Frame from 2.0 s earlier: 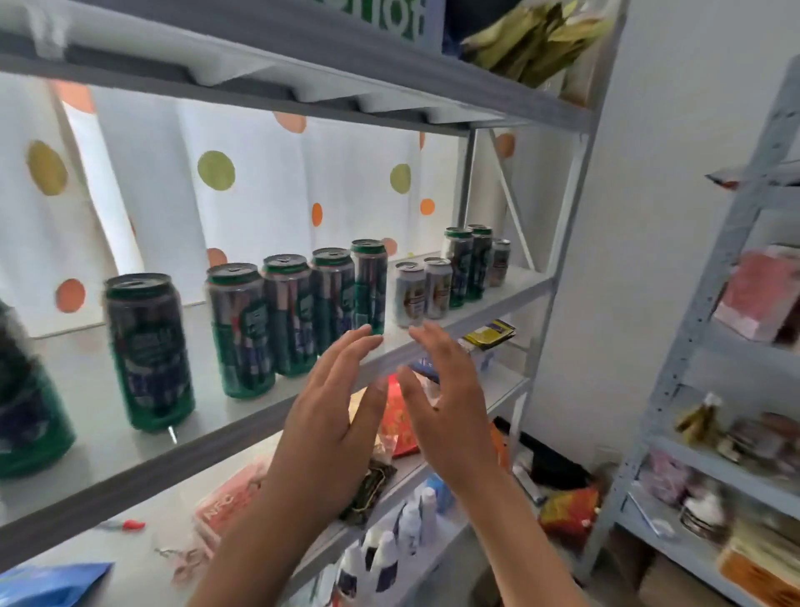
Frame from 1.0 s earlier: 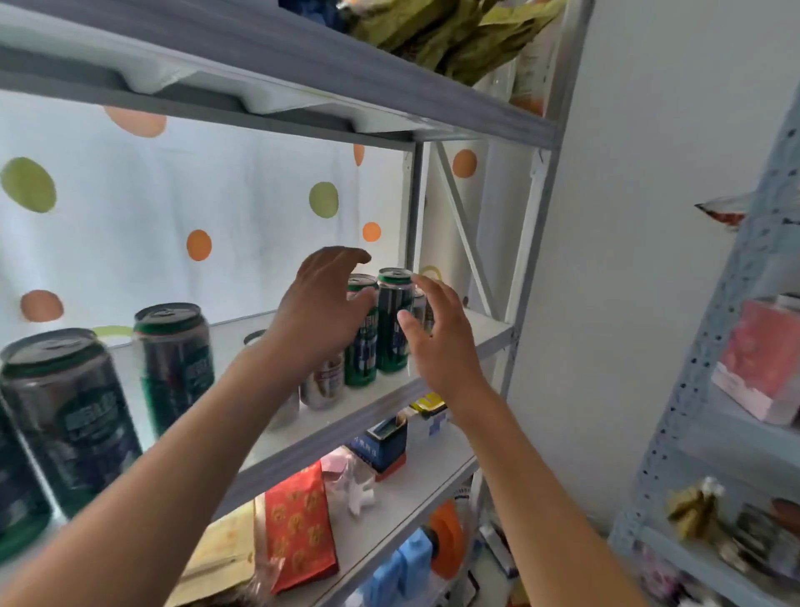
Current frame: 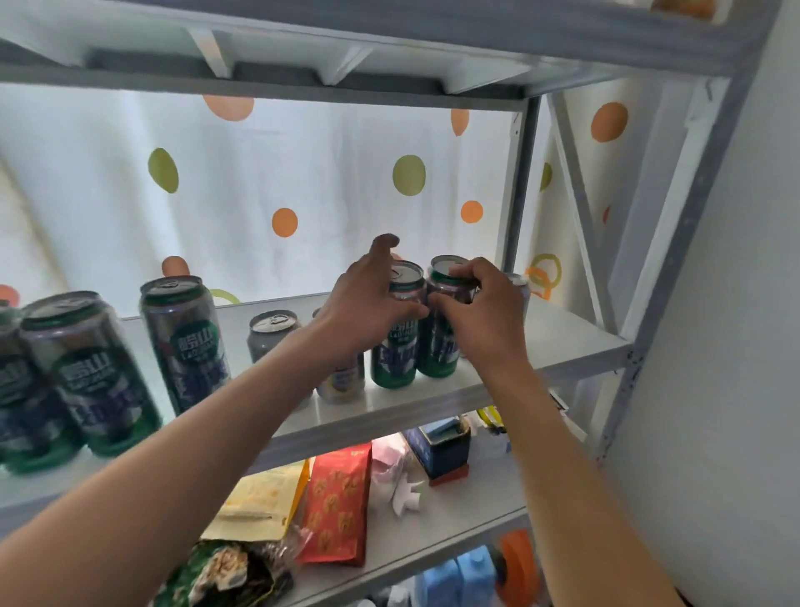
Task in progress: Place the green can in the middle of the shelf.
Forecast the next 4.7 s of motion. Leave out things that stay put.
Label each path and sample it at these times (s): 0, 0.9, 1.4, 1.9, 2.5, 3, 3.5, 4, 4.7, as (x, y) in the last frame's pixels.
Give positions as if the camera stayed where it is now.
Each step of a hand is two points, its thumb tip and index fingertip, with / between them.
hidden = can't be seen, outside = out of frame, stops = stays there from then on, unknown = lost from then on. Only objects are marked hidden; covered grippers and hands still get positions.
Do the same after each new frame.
tall green and silver can: (398, 328) outside hidden hidden outside outside outside outside outside
tall green and silver can: (442, 319) (13, 378) hidden hidden outside outside outside outside outside
right hand: (430, 295)/(446, 275) outside unknown

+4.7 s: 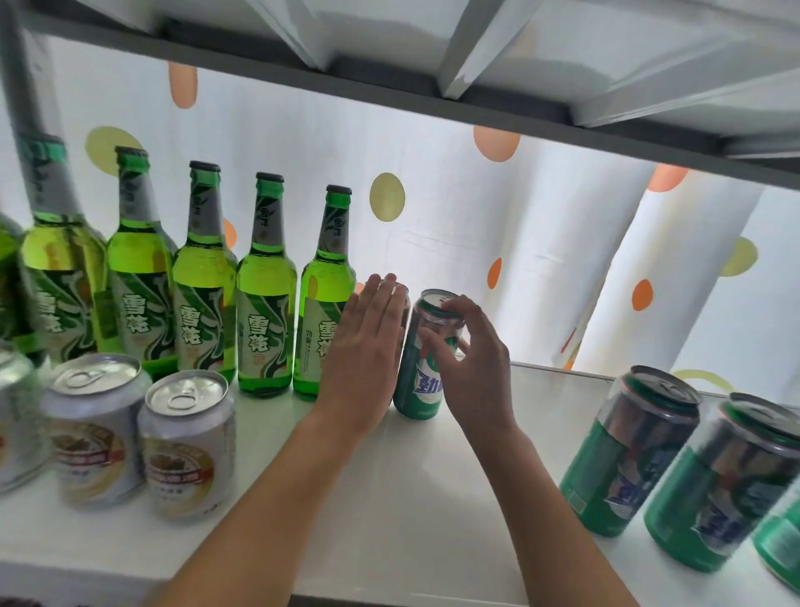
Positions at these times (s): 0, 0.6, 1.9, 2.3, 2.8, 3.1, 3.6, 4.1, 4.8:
tall green and silver can: (426, 354) (439, 374) stops
left hand: (392, 329)/(396, 288) (420, 346)/(437, 285) outside outside outside outside outside unknown
right hand: (425, 334)/(439, 310) (479, 354)/(476, 292) outside outside outside outside outside unknown

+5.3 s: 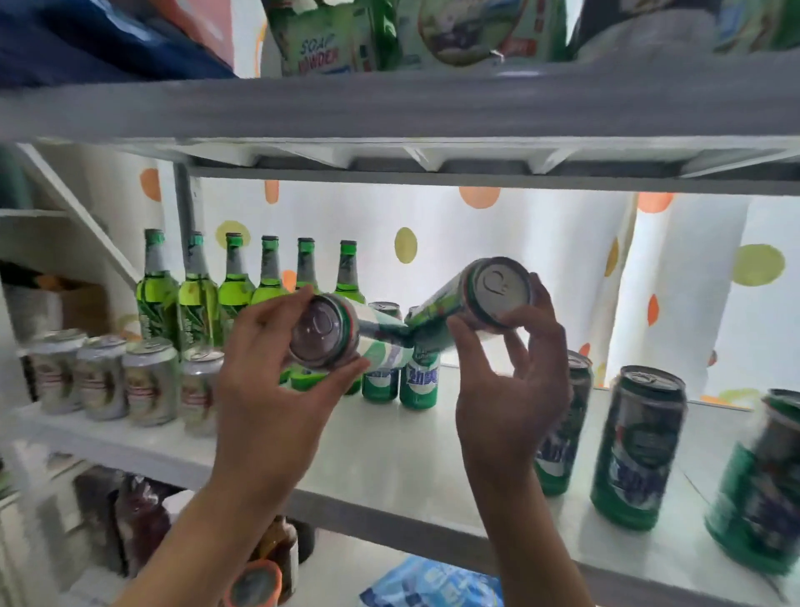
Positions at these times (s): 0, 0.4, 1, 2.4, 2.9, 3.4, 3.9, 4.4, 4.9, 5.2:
tall green and silver can: (352, 335) (411, 345) (452, 358) (462, 368) (459, 365) (461, 343) stops
tall green and silver can: (465, 304) (462, 282) (501, 280) (484, 352) (488, 355) (493, 344) (500, 344) (507, 344) (515, 345) (515, 345)
left hand: (364, 362)/(313, 288) (416, 346)/(406, 310) (469, 348)/(469, 322) (464, 334)/(472, 307) (449, 342)/(462, 308) (459, 343)/(472, 310) (452, 329)/(462, 287) (436, 355)/(469, 290) outside outside
right hand: (459, 322)/(501, 316) (458, 286)/(488, 272) (497, 260)/(520, 243) (480, 335)/(490, 318) (490, 342)/(495, 314) (496, 350)/(509, 307) (475, 347)/(496, 306) (512, 355)/(507, 297) outside outside

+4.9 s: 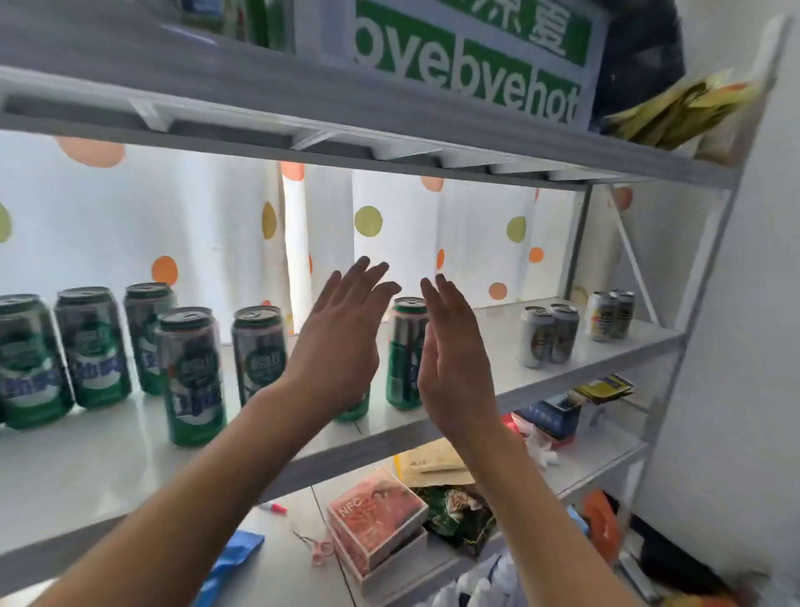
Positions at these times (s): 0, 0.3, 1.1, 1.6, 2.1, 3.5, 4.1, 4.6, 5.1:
tall green and silver can: (406, 353) (406, 353) (410, 354) (376, 279) (265, 261) (213, 312) stops
tall green and silver can: (443, 342) (443, 342) (444, 341) (414, 271) (340, 246) (252, 304) (254, 307) (263, 328) (263, 328)
left hand: (355, 327)/(394, 279) (415, 310)/(424, 282) (429, 332)/(402, 313) (384, 263)/(371, 247) (277, 239)/(258, 212) (222, 305)/(212, 281) (220, 272)/(218, 263) (234, 262)/(231, 256) (225, 325)/(208, 300)
right hand: (435, 322)/(427, 281) (471, 312)/(466, 279) (444, 326)/(454, 303) (415, 265)/(426, 244) (341, 242)/(355, 220) (242, 291)/(253, 270) (242, 301)/(253, 283) (256, 261)/(256, 255) (241, 333)/(242, 308)

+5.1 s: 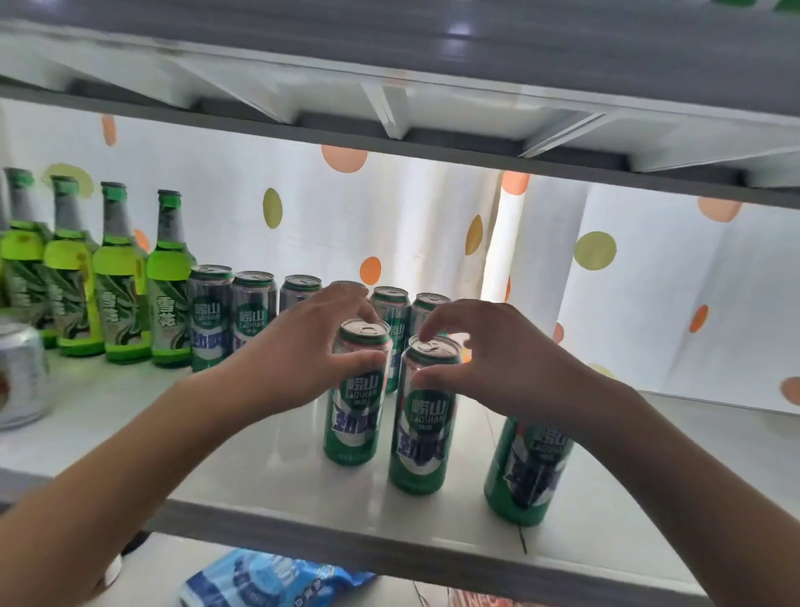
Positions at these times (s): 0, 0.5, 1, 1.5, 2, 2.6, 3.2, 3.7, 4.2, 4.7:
tall green and silver can: (356, 393) (353, 397) (360, 364) (439, 289) (516, 304) (510, 335) (501, 336) (504, 332) (494, 330) (494, 330)
tall green and silver can: (425, 414) (423, 418) (422, 397) (512, 292) (570, 295) (539, 327) (515, 325) (506, 339) (503, 351) (504, 353)
left hand: (391, 358)/(384, 321) (380, 383)/(361, 335) (384, 358)/(350, 318) (458, 287)/(421, 246) (525, 303)/(499, 263) (508, 340)/(490, 313) (491, 335)/(475, 312) (476, 334)/(471, 307) (466, 344)/(470, 301) (483, 327)/(482, 310)
right hand: (404, 375)/(414, 341) (419, 402)/(435, 359) (421, 385)/(440, 345) (530, 287)/(563, 244) (592, 292)/(627, 260) (563, 314)/(586, 283) (530, 310)/(548, 282) (519, 324)/(529, 298) (510, 339)/(524, 316) (504, 337)/(519, 318)

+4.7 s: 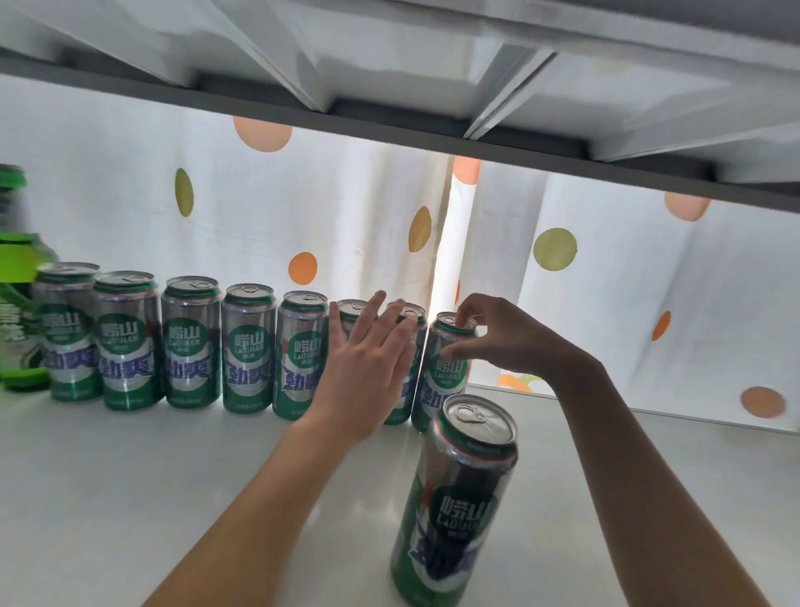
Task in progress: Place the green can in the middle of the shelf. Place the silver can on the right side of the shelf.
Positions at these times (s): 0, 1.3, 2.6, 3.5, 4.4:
tall green and silver can: (452, 501) (457, 499) (503, 388) (502, 387) (494, 387)
left hand: (410, 342)/(414, 320) (437, 349)/(449, 325) (470, 394)/(476, 345) (476, 403)/(476, 344) (764, 516)/(767, 409)
right hand: (438, 353)/(458, 330) (454, 495)/(513, 452) (497, 363)/(520, 337) (503, 375)/(526, 330) outside

